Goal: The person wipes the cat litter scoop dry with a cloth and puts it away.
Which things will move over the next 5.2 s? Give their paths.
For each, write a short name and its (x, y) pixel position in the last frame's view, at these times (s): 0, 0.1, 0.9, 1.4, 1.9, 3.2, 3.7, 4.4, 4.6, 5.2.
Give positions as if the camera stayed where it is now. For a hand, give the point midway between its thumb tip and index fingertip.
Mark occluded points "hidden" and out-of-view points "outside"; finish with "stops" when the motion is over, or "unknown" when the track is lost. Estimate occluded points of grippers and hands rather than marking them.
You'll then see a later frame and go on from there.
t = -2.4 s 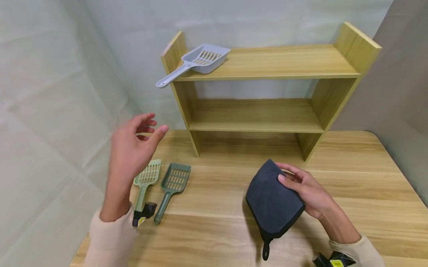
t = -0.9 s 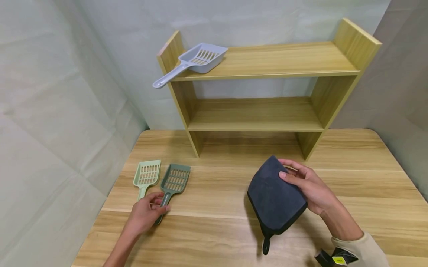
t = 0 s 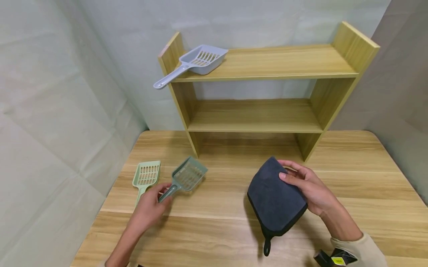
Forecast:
dark green litter scoop: (186, 179) (189, 176) (215, 169) (234, 169) (241, 174) (246, 183) stops
left hand: (164, 192) (167, 189) (194, 177) (214, 175) (224, 179) (229, 186) (236, 189) (234, 189) stops
right hand: (271, 170) (270, 170) (269, 170) (262, 175) (261, 172) (263, 172) (255, 177) (261, 176) (265, 175) (260, 175)

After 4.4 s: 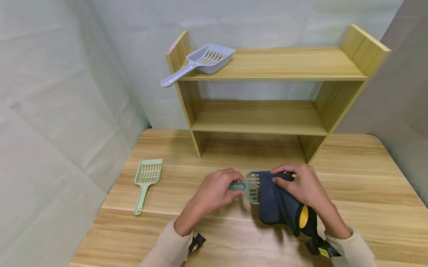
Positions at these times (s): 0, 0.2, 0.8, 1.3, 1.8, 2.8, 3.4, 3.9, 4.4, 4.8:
dark navy cloth: (283, 202) (284, 200) (282, 200) (279, 202) (282, 201) (277, 205) (279, 203) (278, 203) stops
right hand: (265, 177) (269, 176) (264, 177) (259, 178) (265, 176) (255, 183) (262, 181) (261, 181) (253, 186) (259, 184)

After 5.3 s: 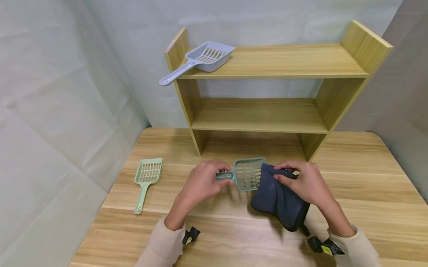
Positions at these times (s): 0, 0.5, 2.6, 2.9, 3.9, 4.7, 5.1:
dark green litter scoop: (245, 175) (235, 165) (255, 176) (250, 174) (252, 170) (253, 169) (248, 167)
dark navy cloth: (280, 197) (279, 188) hidden (274, 201) (272, 200) (270, 200) (273, 197)
left hand: (224, 179) (213, 170) (230, 178) (225, 176) (227, 175) (228, 174) (223, 172)
right hand: (268, 174) (274, 162) unknown

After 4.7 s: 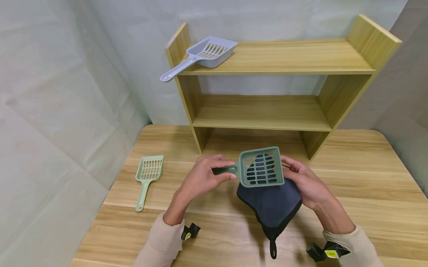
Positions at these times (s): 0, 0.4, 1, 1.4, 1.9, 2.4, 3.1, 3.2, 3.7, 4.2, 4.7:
dark green litter scoop: (255, 168) (250, 165) (248, 163) (251, 162) (250, 161) (246, 157) (251, 157) (250, 157) (244, 155) (243, 169) (250, 190)
dark navy cloth: (272, 199) (275, 196) (273, 193) (266, 195) (265, 196) (272, 186) (258, 195) (260, 195) (275, 187) (285, 181) (287, 190)
left hand: (229, 172) (224, 170) (223, 168) (227, 168) (226, 167) (222, 164) (228, 165) (227, 165) (221, 163) (218, 171) (224, 188)
right hand: (267, 163) (267, 162) (268, 163) (264, 165) (263, 166) (269, 160) (258, 167) (259, 167) (271, 160) (277, 156) (270, 166)

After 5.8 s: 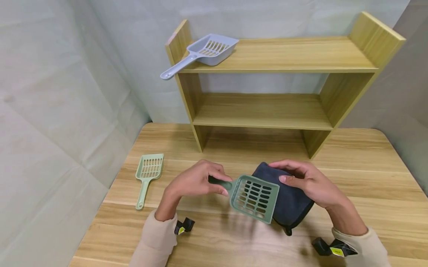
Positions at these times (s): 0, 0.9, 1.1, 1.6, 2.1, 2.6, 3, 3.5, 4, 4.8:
dark green litter scoop: (248, 196) (250, 193) (249, 193) (240, 180) (233, 152) (236, 147) (241, 146) (239, 145) (235, 145) (242, 145)
dark navy cloth: (289, 197) (283, 194) (284, 194) (279, 189) (268, 186) (258, 185) (252, 187) (259, 185) (263, 182) (251, 192)
left hand: (224, 192) (225, 191) (223, 190) (216, 179) (210, 159) (213, 155) (218, 155) (217, 155) (212, 154) (219, 155)
right hand: (267, 172) (256, 168) (257, 169) (266, 162) (265, 160) (259, 160) (255, 162) (258, 157) (263, 160) (250, 170)

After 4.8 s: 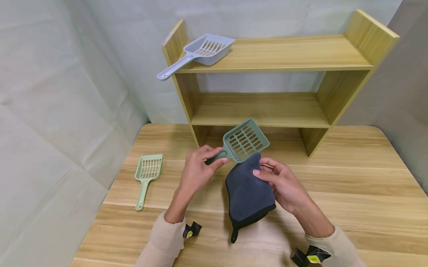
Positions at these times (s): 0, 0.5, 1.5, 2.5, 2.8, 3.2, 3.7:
dark green litter scoop: (240, 144) (235, 143) (238, 144) (225, 137) (220, 132) (219, 120) (221, 99)
dark navy cloth: (249, 191) (258, 183) (244, 197) (263, 200) (269, 199) stops
left hand: (217, 154) (212, 153) (216, 154) (201, 153) (193, 147) (188, 135) (187, 115)
right hand: (248, 169) (256, 160) (239, 173) (253, 176) (260, 177) stops

